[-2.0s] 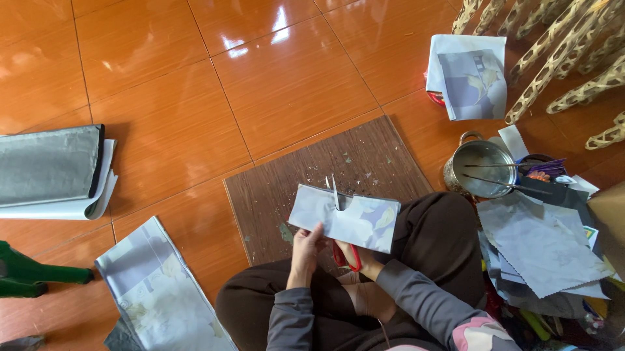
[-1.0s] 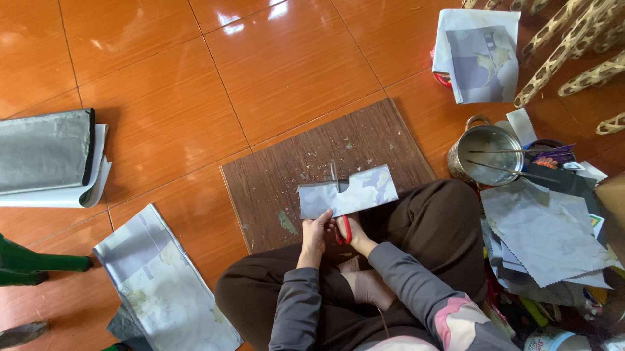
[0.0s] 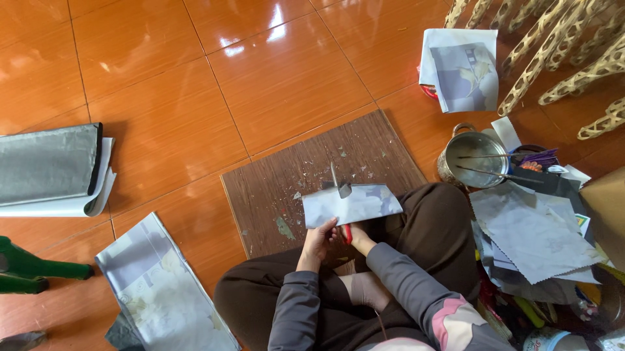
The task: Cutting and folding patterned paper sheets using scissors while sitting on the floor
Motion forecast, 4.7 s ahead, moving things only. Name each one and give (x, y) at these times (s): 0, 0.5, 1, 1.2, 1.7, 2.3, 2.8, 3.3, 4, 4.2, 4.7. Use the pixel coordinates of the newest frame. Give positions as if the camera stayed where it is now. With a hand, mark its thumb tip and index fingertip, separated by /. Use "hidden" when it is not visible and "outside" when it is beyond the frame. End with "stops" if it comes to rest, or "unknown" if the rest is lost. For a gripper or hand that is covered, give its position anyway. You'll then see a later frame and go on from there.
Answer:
red-handled scissors: (345, 228) (322, 236) stops
notched patterned paper sheet: (350, 205) (313, 204) (316, 207) (324, 219) (335, 209) (397, 108) (393, 120) stops
folded purple floral paper: (466, 77) (466, 77) (466, 77) (466, 77) (466, 77) (466, 77) (466, 77) (466, 77) (466, 77) (465, 66) (471, 64)
left hand: (338, 218)/(333, 226) (304, 223)/(306, 224) (306, 229)/(302, 217) (301, 224)/(301, 215) (299, 217)/(299, 211) (298, 208)/(300, 204) (318, 205)/(310, 198) (336, 201)/(329, 194) (332, 199)/(327, 198) stops
right hand: (327, 222)/(329, 227) (323, 247)/(321, 238) (370, 190)/(361, 200) (365, 202)/(364, 196) (371, 189)/(372, 191) (413, 122)/(416, 129) (344, 206)/(346, 181) (340, 200)/(336, 182) (463, 106)/(446, 113) (448, 100)/(442, 97) (446, 98)/(445, 97)

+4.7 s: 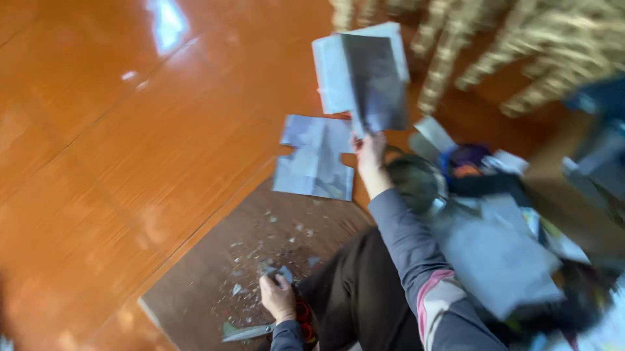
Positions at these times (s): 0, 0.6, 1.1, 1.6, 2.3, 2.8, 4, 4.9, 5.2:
small paper offcuts: (278, 275) (264, 304) (247, 332) (260, 316) (281, 303) (272, 306) (315, 303) (375, 82) (375, 82)
folded purple floral paper: (374, 83) (464, 152) (257, 256) (256, 271) stops
folded white paper stack: (334, 70) (334, 70) (334, 70) (334, 70) (357, 68) (434, 127) (563, 186) stops
left hand: (277, 275)/(271, 278) (262, 305)/(259, 307) (246, 337)/(243, 338) (261, 322)/(258, 317) (280, 294)/(273, 293) (273, 306)/(267, 310) (314, 329)/(314, 326) (250, 318)/(246, 314) (255, 314)/(245, 312)
right hand: (361, 127)/(359, 126) (461, 229)/(455, 230) (286, 297)/(281, 304) (299, 213)/(293, 221) (336, 98)/(342, 101) (422, 194)/(424, 200) (312, 320)/(310, 317) (289, 246)/(284, 245) (290, 273)/(288, 250)

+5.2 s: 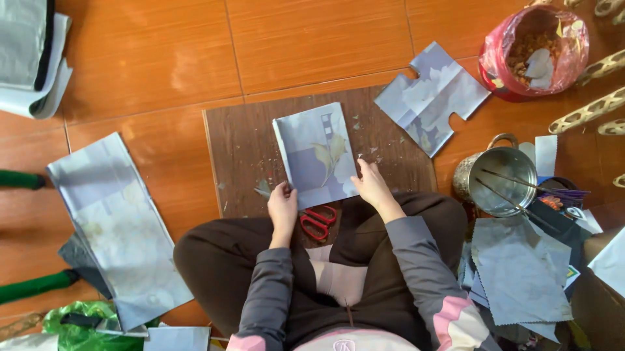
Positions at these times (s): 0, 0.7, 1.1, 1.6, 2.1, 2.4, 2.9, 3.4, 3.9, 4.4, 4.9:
red-handled scissors: (311, 218) (314, 211) (427, 159) (464, 161) (451, 163) stops
notched patterned paper sheet: (432, 98) (432, 98) (432, 98) (432, 98) (441, 98) (481, 102) (596, 190) outside outside stops
folded purple floral paper: (316, 156) (298, 138) (300, 148) (295, 154) (292, 158) (287, 157) (290, 157) stops
grey zigzag-edged paper sheet: (520, 273) (520, 273) (520, 273) (520, 273) (520, 273) (520, 273) (520, 273) (520, 273) (520, 273) (526, 268) (536, 264)
left hand: (294, 191)/(286, 184) (280, 181)/(273, 175) (278, 182)/(276, 175) (273, 189)/(269, 182) (268, 198)/(266, 187) (266, 195)/(260, 185) (274, 191)/(265, 187) (277, 192)/(267, 188) (272, 195)/(265, 185) stops
right hand: (352, 178)/(360, 160) (325, 215)/(317, 202) (410, 166)/(433, 153) (447, 155)/(448, 153) (406, 146)/(420, 124) (495, 138)/(512, 120) outside outside (509, 221)/(496, 229) (506, 237)/(515, 226) (479, 225)/(473, 223)

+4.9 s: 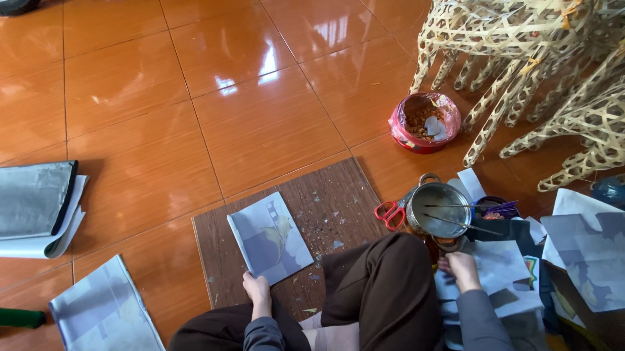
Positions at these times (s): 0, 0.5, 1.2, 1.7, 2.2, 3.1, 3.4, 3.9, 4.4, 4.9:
metal glue pot: (437, 210) (437, 209) (389, 156) stops
pair of thin glue brushes: (457, 214) (457, 214) (457, 214) (457, 214) (457, 214) (404, 143) (406, 154) (400, 163) (411, 170) (408, 168)
orange paper flower: (445, 241) hidden hidden (405, 183) (439, 194) (461, 192) stops
grey zigzag-edged paper sheet: (488, 266) (466, 243) stops
left hand: (258, 280)/(253, 271) (256, 281)/(250, 273) (268, 271)/(254, 273) stops
right hand: (446, 256)/(441, 255) (439, 240)/(437, 234) (384, 185)/(388, 179) (398, 192)/(403, 190) (440, 202)/(439, 204) (400, 146)/(398, 145) (404, 155)/(403, 158) (411, 162)/(407, 165) (423, 168)/(414, 173) (413, 169)/(408, 172)

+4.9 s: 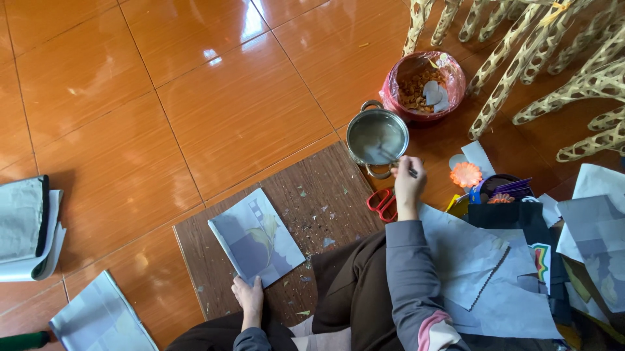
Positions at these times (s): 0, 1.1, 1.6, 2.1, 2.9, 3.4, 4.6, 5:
pair of thin glue brushes: (397, 162) (383, 154) (388, 157) (385, 158) (383, 157) (398, 157) (398, 159) (404, 154)
right hand: (406, 158)/(399, 160) (380, 157)/(379, 160) (385, 156)/(383, 158) (381, 158)/(381, 157) (376, 154)/(375, 152) (402, 156)/(400, 156) (410, 158)/(405, 163) (423, 158)/(415, 159)

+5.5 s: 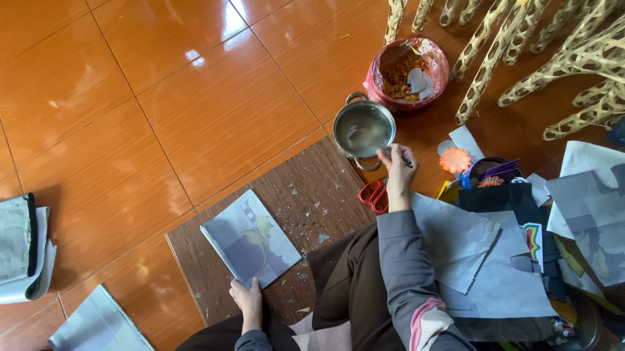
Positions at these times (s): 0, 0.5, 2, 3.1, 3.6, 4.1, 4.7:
pair of thin glue brushes: (389, 151) (373, 151) stops
dark grey paper sheet: hidden hidden hidden hidden hidden (550, 273) (344, 300)
left hand: (255, 277)/(237, 279) (255, 277)/(237, 278) (259, 276)/(242, 277) (313, 299)/(315, 295) (316, 296)/(318, 289) (317, 301)/(318, 295) (283, 326)/(290, 295)
right hand: (395, 145)/(390, 148) (368, 152)/(366, 153) (365, 182)/(368, 181) outside (530, 289)/(570, 283) (528, 311)/(535, 312) (293, 282)/(296, 285)

